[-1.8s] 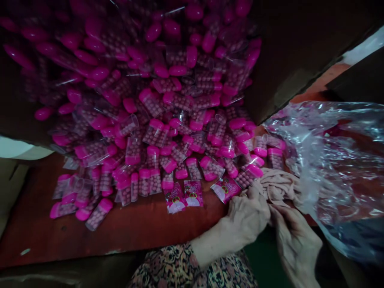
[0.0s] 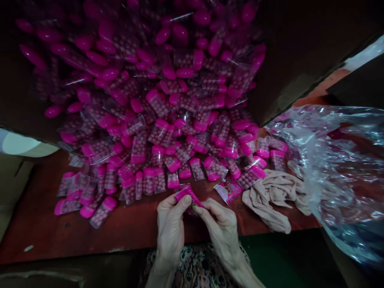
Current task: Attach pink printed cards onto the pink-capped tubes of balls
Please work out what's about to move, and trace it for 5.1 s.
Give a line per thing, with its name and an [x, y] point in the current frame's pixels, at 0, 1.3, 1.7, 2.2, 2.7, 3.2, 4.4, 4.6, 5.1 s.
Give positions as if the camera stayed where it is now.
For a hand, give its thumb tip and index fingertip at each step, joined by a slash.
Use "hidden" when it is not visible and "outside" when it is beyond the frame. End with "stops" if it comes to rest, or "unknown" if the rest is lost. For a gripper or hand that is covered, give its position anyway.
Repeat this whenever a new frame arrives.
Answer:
pink printed card sleeve: [188, 198] [174, 191] [172, 181] [176, 176] [178, 173] [180, 172] [187, 175] [180, 178] [179, 172]
pink-capped tube of balls: [216, 167] [220, 167] [203, 193] [200, 193] [200, 194] [200, 193] [204, 192] [196, 195] [192, 190]
left hand: [191, 196]/[190, 195] [164, 180]/[163, 185] [160, 169]/[163, 174] [172, 171]/[175, 175] [182, 172]/[180, 173] [190, 178]/[180, 166] [200, 182]/[202, 183] [193, 182]/[195, 183] [190, 179]/[192, 183]
right hand: [197, 206]/[195, 215] [216, 170]/[214, 162] [202, 194]/[207, 183] [202, 195]/[204, 185] [202, 196]/[203, 184] [198, 196]/[203, 185] [203, 193]/[207, 181] [198, 197]/[200, 183] [196, 203]/[200, 185]

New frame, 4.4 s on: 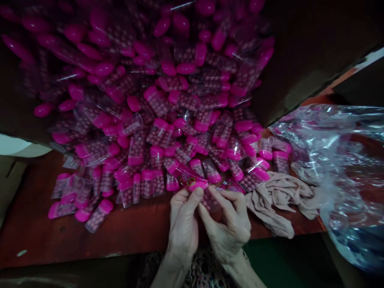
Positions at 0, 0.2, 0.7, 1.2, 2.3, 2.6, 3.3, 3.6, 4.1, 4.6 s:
pink printed card sleeve: [187, 178] [180, 181] [179, 175] [176, 144] [177, 154] [182, 157] [186, 159] [179, 158] [185, 164] [191, 166]
pink-capped tube of balls: [205, 197] [197, 199] [192, 194] [191, 169] [187, 171] [193, 174] [191, 181] [191, 177] [195, 178] [195, 174]
left hand: [202, 187]/[203, 188] [194, 187]/[196, 188] [191, 183]/[193, 187] [188, 155]/[192, 161] [182, 158]/[188, 161] [185, 164]/[193, 166] [190, 169]/[193, 176] [180, 166]/[187, 169] [190, 171]/[194, 176] [187, 167]/[194, 167]
right hand: [204, 198]/[209, 186] [199, 203]/[202, 189] [197, 209]/[201, 191] [194, 184]/[198, 166] [192, 185]/[192, 171] [196, 185]/[199, 171] [186, 196]/[198, 170] [190, 190]/[199, 170] [192, 190]/[202, 171] [193, 187]/[204, 175]

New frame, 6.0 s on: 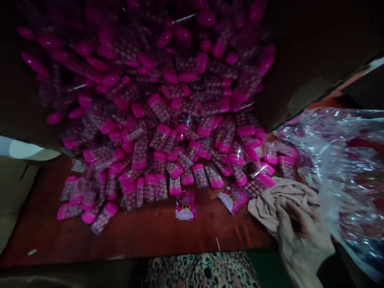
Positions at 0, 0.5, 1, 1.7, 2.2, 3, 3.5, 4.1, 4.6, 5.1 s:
pink printed card sleeve: hidden hidden [185, 202] [191, 184] [207, 183] [185, 192] [177, 189] [172, 187] [173, 188] [171, 179]
pink-capped tube of balls: [200, 175] [200, 175] [200, 175] [200, 175] [200, 175] [200, 175] [200, 175] [200, 175] [199, 173] [205, 186]
right hand: [282, 206]/[287, 200] [184, 204]/[186, 207] [195, 203]/[191, 205] [202, 185]/[199, 187] [212, 184]/[210, 186] [195, 198]/[196, 214] [191, 189]/[189, 203] [213, 170]/[209, 168] [200, 174]/[198, 161] [203, 186]/[211, 171]

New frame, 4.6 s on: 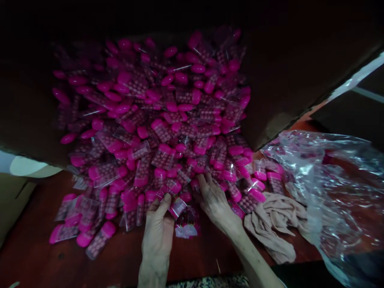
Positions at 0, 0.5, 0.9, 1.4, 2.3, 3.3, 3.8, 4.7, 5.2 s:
pink printed card sleeve: [174, 204] [172, 195] [172, 192] [175, 191] [185, 188] [186, 187] [188, 188] [177, 185] [182, 192]
pink-capped tube of balls: [197, 189] [203, 201] [195, 208] [192, 210] [201, 206] [201, 208] [202, 207] [191, 206] [194, 209]
left hand: [169, 194]/[167, 191] [168, 186]/[164, 186] [169, 186]/[170, 185] [175, 188]/[176, 190] [189, 194]/[184, 195] [195, 196]/[193, 195] [197, 202]/[203, 202] [180, 193]/[185, 199] [190, 203]/[194, 207]
right hand: [198, 190]/[196, 177] [201, 202]/[208, 187] [192, 215]/[200, 199] [193, 216]/[196, 200] [200, 214]/[205, 201] [200, 214]/[204, 202] [204, 215]/[207, 203] [194, 215]/[191, 211] [195, 219]/[192, 213]

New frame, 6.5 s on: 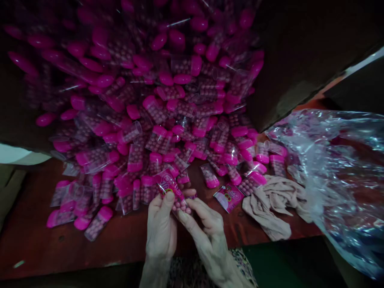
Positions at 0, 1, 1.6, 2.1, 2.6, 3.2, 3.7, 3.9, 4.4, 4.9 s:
pink printed card sleeve: [167, 186] [170, 189] [177, 192] hidden hidden hidden hidden hidden hidden hidden
stack of pink printed cards: hidden hidden hidden [184, 206] [184, 206] [186, 209] [192, 212] [194, 219] [192, 224] [193, 225]
left hand: [173, 189]/[180, 191] [176, 196]/[178, 193] [181, 196]/[182, 196] unknown
right hand: [183, 212]/[179, 204] [184, 214]/[181, 203] [178, 211]/[192, 205] [198, 193]/[199, 194] [203, 185]/[201, 178] [194, 201]/[188, 196] [187, 226]/[181, 218] [193, 233]/[186, 224] [202, 224]/[197, 214] [207, 218]/[204, 213]

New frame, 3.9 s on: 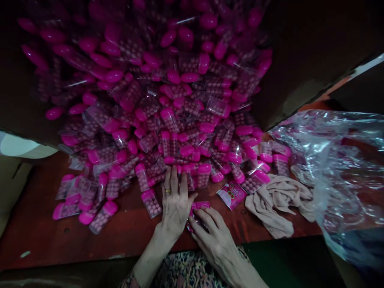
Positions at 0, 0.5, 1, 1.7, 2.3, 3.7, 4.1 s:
stack of pink printed cards: [197, 214] [197, 219] [198, 219] [198, 227] stops
pink printed card sleeve: hidden hidden hidden [202, 210] [195, 210] [174, 190] [181, 185]
pink-capped tube of balls: [203, 175] [203, 175] [203, 175] [203, 175] [203, 175] [209, 205] [204, 201]
left hand: [193, 189]/[187, 170] [173, 213]/[174, 201] [168, 206]/[170, 198] [200, 208]/[203, 209] [193, 202]/[191, 205] [169, 180]/[167, 181] [177, 177]/[177, 179]
right hand: [197, 228]/[190, 219] [206, 220]/[202, 209] [211, 213]/[208, 209] [212, 217]/[207, 207] [199, 216]/[200, 218] [203, 204]/[210, 190] [204, 202]/[206, 188]

